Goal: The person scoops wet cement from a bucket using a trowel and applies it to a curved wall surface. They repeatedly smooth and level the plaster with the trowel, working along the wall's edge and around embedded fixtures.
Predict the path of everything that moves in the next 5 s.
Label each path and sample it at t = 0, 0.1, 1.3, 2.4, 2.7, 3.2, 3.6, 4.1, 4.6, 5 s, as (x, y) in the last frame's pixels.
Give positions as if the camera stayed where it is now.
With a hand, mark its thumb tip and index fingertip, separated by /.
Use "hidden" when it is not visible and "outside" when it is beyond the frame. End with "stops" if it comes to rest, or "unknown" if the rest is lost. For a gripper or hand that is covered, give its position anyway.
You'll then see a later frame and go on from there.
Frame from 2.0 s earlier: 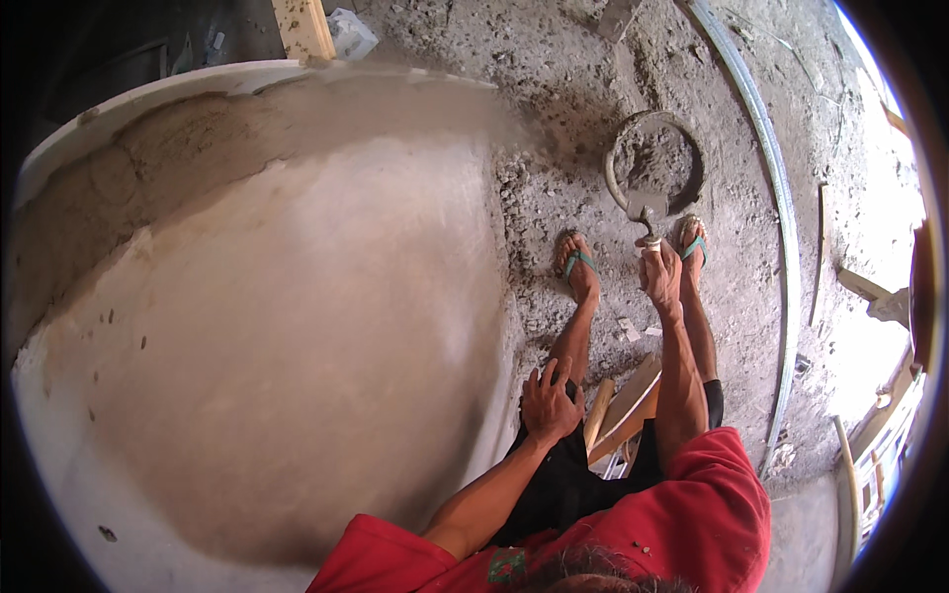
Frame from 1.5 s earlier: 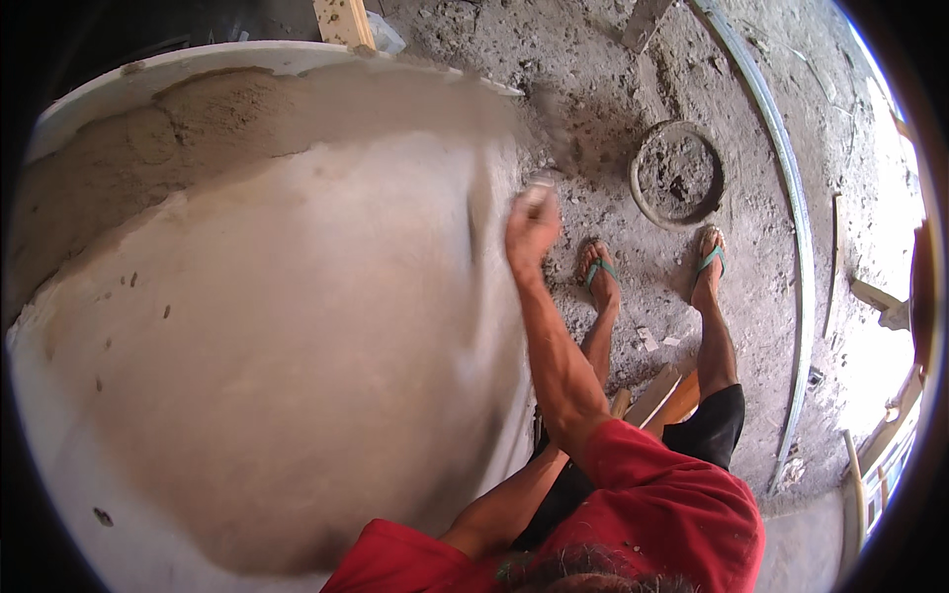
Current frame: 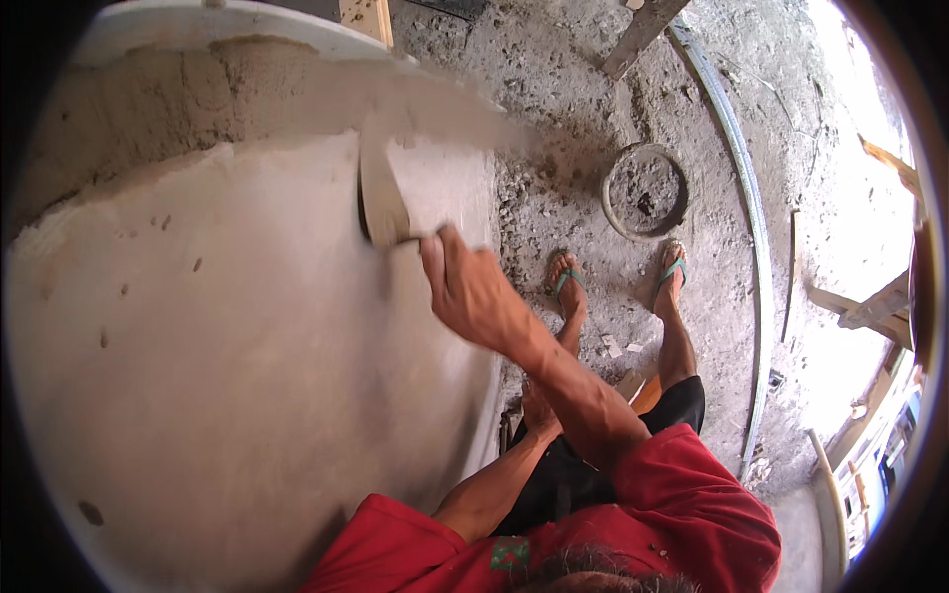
pointed metal trowel with wooden handle: (389, 216) (413, 282) (649, 236) (483, 216) (475, 205) (463, 191) (439, 252) (381, 149) (347, 279) (660, 241)
left hand: (574, 398)/(561, 370) (574, 396)/(562, 370) (575, 394)/(566, 364) (564, 396)/(560, 372) (575, 394)/(562, 372) (571, 394)/(560, 372) (572, 390)/(561, 367) (578, 383)/(567, 361) (589, 382)/(577, 361) (584, 392)/(572, 365)
right hand: (430, 255)/(437, 253) (471, 310)/(472, 297) (643, 260)/(647, 270) (514, 231)/(494, 251) (489, 229)/(499, 225) (503, 206)/(471, 240) (480, 253)/(459, 290) (422, 149)/(406, 217) (397, 333)/(422, 311) (654, 280)/(660, 269)

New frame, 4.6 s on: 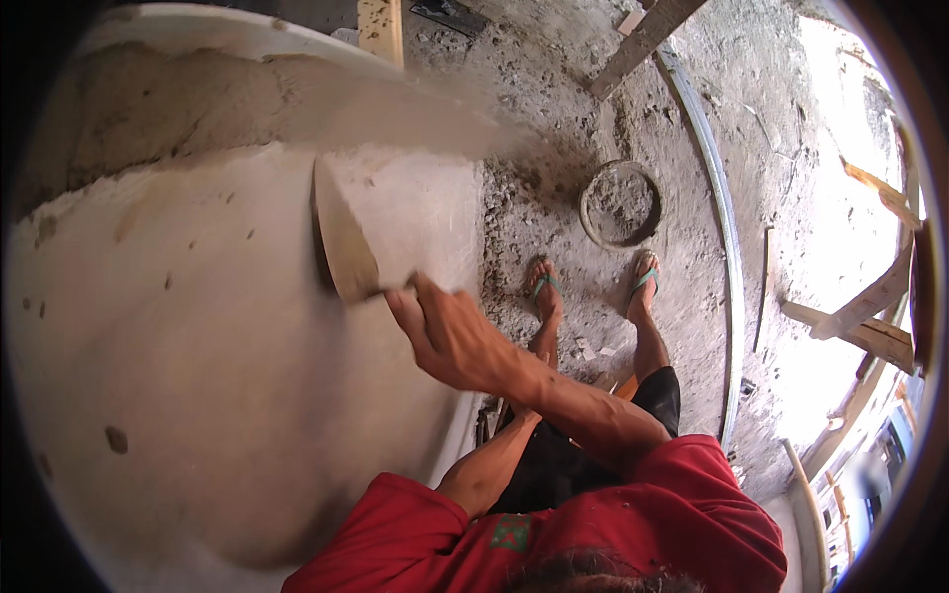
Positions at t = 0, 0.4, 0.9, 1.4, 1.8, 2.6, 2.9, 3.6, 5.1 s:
pointed metal trowel with wooden handle: (354, 267) (628, 248) (615, 225) (643, 249) (694, 220) (359, 293) (411, 181) (244, 190) (381, 170)
left hand: (561, 377)/(550, 358) (556, 385)/(545, 361) (558, 387)/(546, 361) (558, 390)/(528, 355) unknown
right hand: (395, 312)/(415, 297) (623, 283)/(628, 274) (611, 238)/(622, 241) (635, 276)/(646, 270) (680, 255)/(665, 269) (378, 363)/(392, 335) (459, 187)/(426, 212) (272, 192)/(312, 284) (436, 155)/(408, 217)

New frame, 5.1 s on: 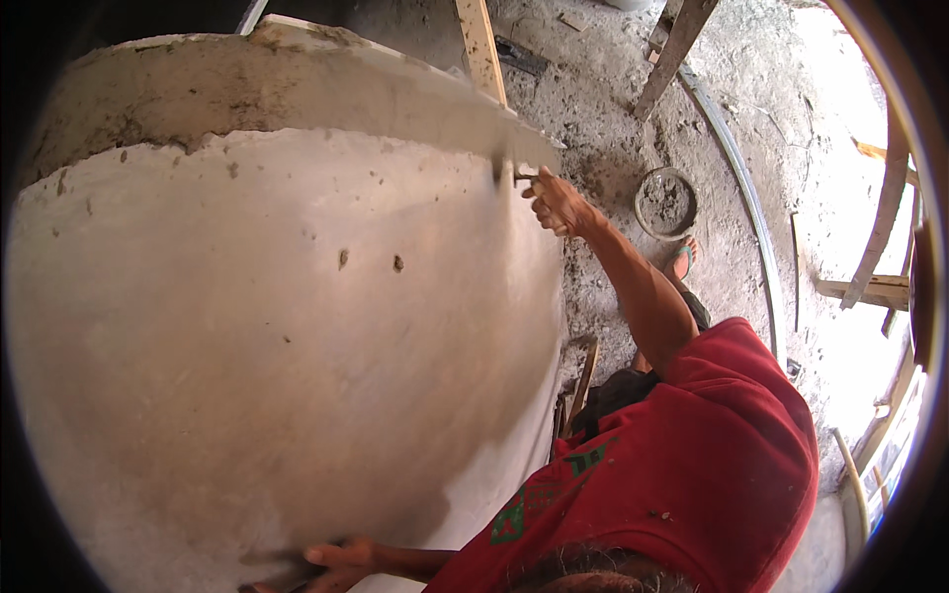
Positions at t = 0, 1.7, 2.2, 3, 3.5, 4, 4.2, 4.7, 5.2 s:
pointed metal trowel with wooden handle: (512, 172) (597, 248) (688, 212) (685, 217) (689, 159) (437, 291) (501, 226) (441, 148) (482, 231)
right hand: (544, 163)/(528, 201) (614, 264)/(617, 269) (679, 222)/(688, 235) (685, 243)/(679, 241) (631, 194)/(649, 177) (465, 341)/(471, 317) (531, 238)/(506, 261) (451, 163)/(461, 219) (520, 232)/(510, 264)

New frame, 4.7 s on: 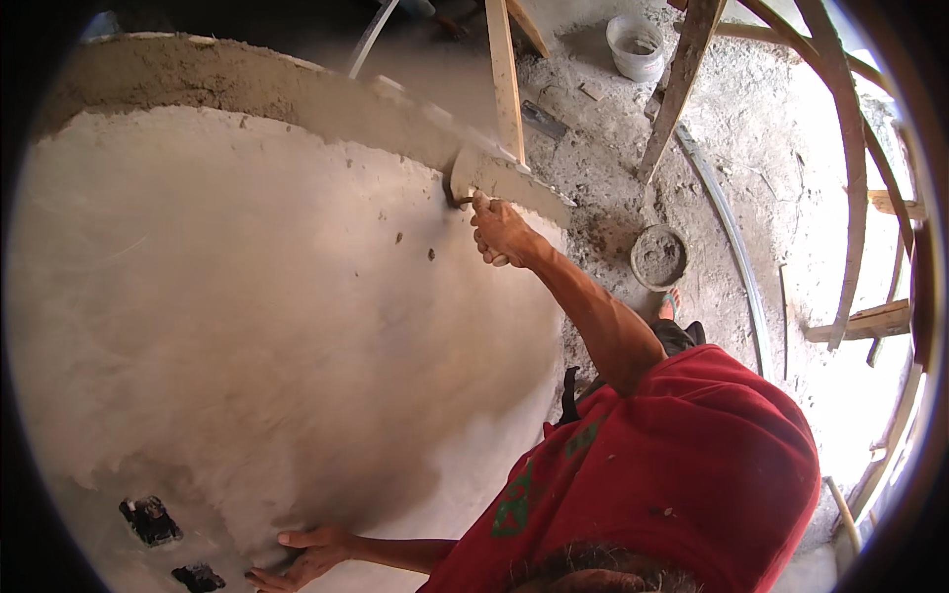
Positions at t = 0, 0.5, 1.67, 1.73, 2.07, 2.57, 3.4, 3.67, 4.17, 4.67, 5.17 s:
pointed metal trowel with wooden handle: (470, 181) (492, 245) (509, 186) (504, 181) (471, 175) (441, 262) (683, 274) (671, 267) (664, 275) (679, 188) (436, 242)
left hand: (273, 535)/(252, 569) (268, 536)/(252, 570) (264, 533)/(247, 565) (265, 536)/(248, 567) (276, 541)/(255, 573) (273, 540)/(253, 569) (391, 396)/(344, 404) unknown
right hand: (476, 192)/(478, 233) (519, 246)/(511, 274) (511, 194)/(501, 219) (503, 186)/(493, 210) (478, 184)/(479, 217) (477, 269)/(486, 286) (682, 288)/(689, 291) (665, 280)/(674, 282) (663, 292)/(667, 299) (642, 223)/(644, 215) (439, 293)/(441, 267)

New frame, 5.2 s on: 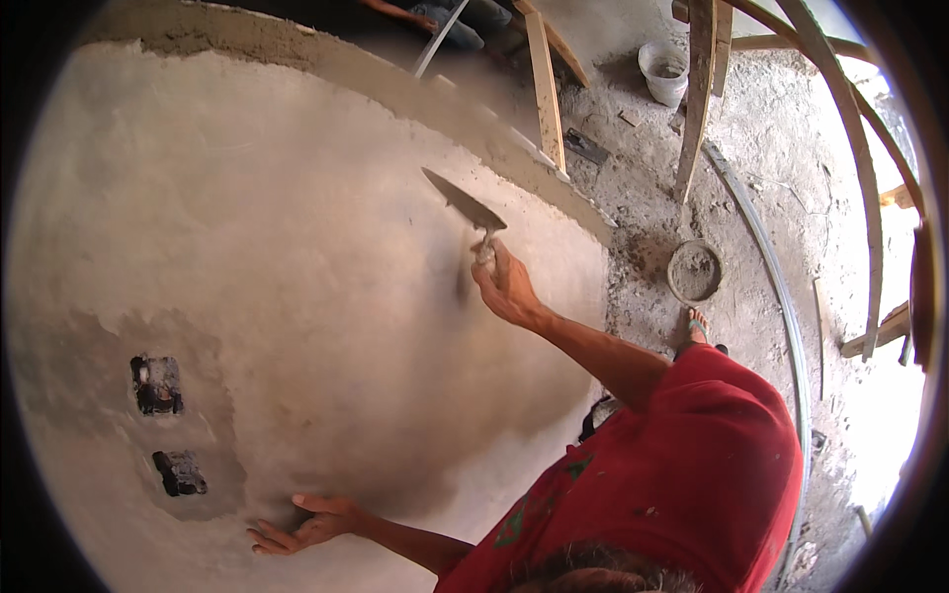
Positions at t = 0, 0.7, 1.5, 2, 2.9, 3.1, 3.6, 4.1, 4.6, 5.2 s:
pointed metal trowel with wooden handle: (482, 216) (512, 159) (491, 176) (502, 173) (508, 186) (517, 174) (558, 189) (505, 156) (464, 193) (424, 125)
right hand: (482, 261)/(485, 241) (514, 162)/(507, 187) (508, 185)/(516, 210) (520, 184)/(529, 203) (519, 193)/(519, 218) (526, 186)/(533, 206) (564, 189)/(569, 210) (505, 163)/(508, 181) (483, 190)/(481, 214) (421, 134)/(424, 158)

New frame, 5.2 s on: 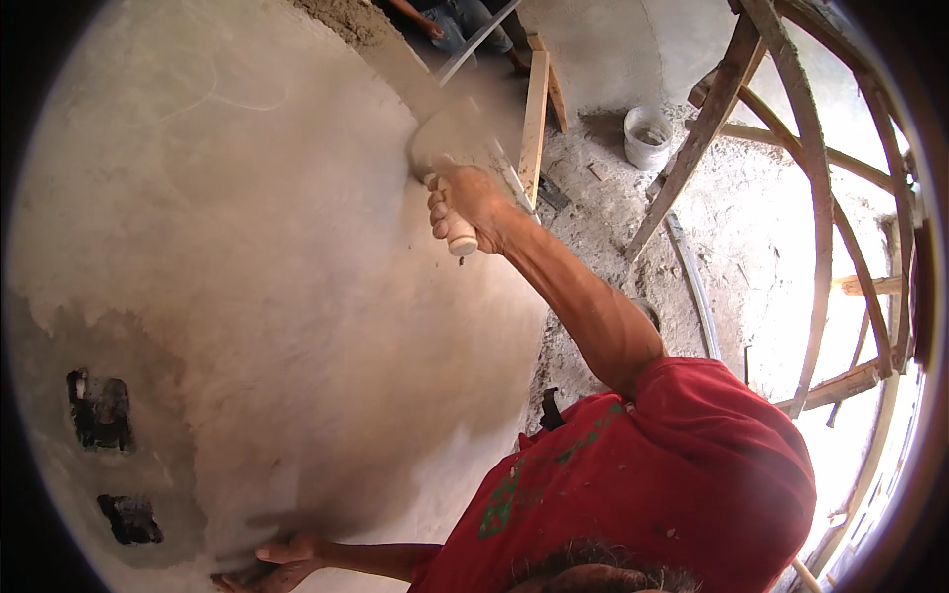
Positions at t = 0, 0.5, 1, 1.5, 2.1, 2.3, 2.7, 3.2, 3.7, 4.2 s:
pointed metal trowel with wooden handle: (442, 151) (454, 151) (470, 240) (679, 359) (630, 345) (623, 339) (640, 320) (667, 80) (457, 268) (475, 158)
left hand: (251, 551)/(227, 577) (262, 554)/(234, 579) (280, 557)/(243, 582) (523, 475)/(518, 473) (527, 507)/(525, 510) (529, 480)/(525, 482) (472, 414)/(445, 392) (243, 535)/(211, 559) stops
right hand: (436, 160)/(433, 186) (458, 160)/(453, 185) (499, 254)/(507, 272) (667, 371)/(673, 383) (627, 350)/(630, 360) (625, 351)/(621, 362) (637, 333)/(632, 340) (606, 99)/(627, 90) (461, 312)/(473, 288) (487, 173)/(472, 198)

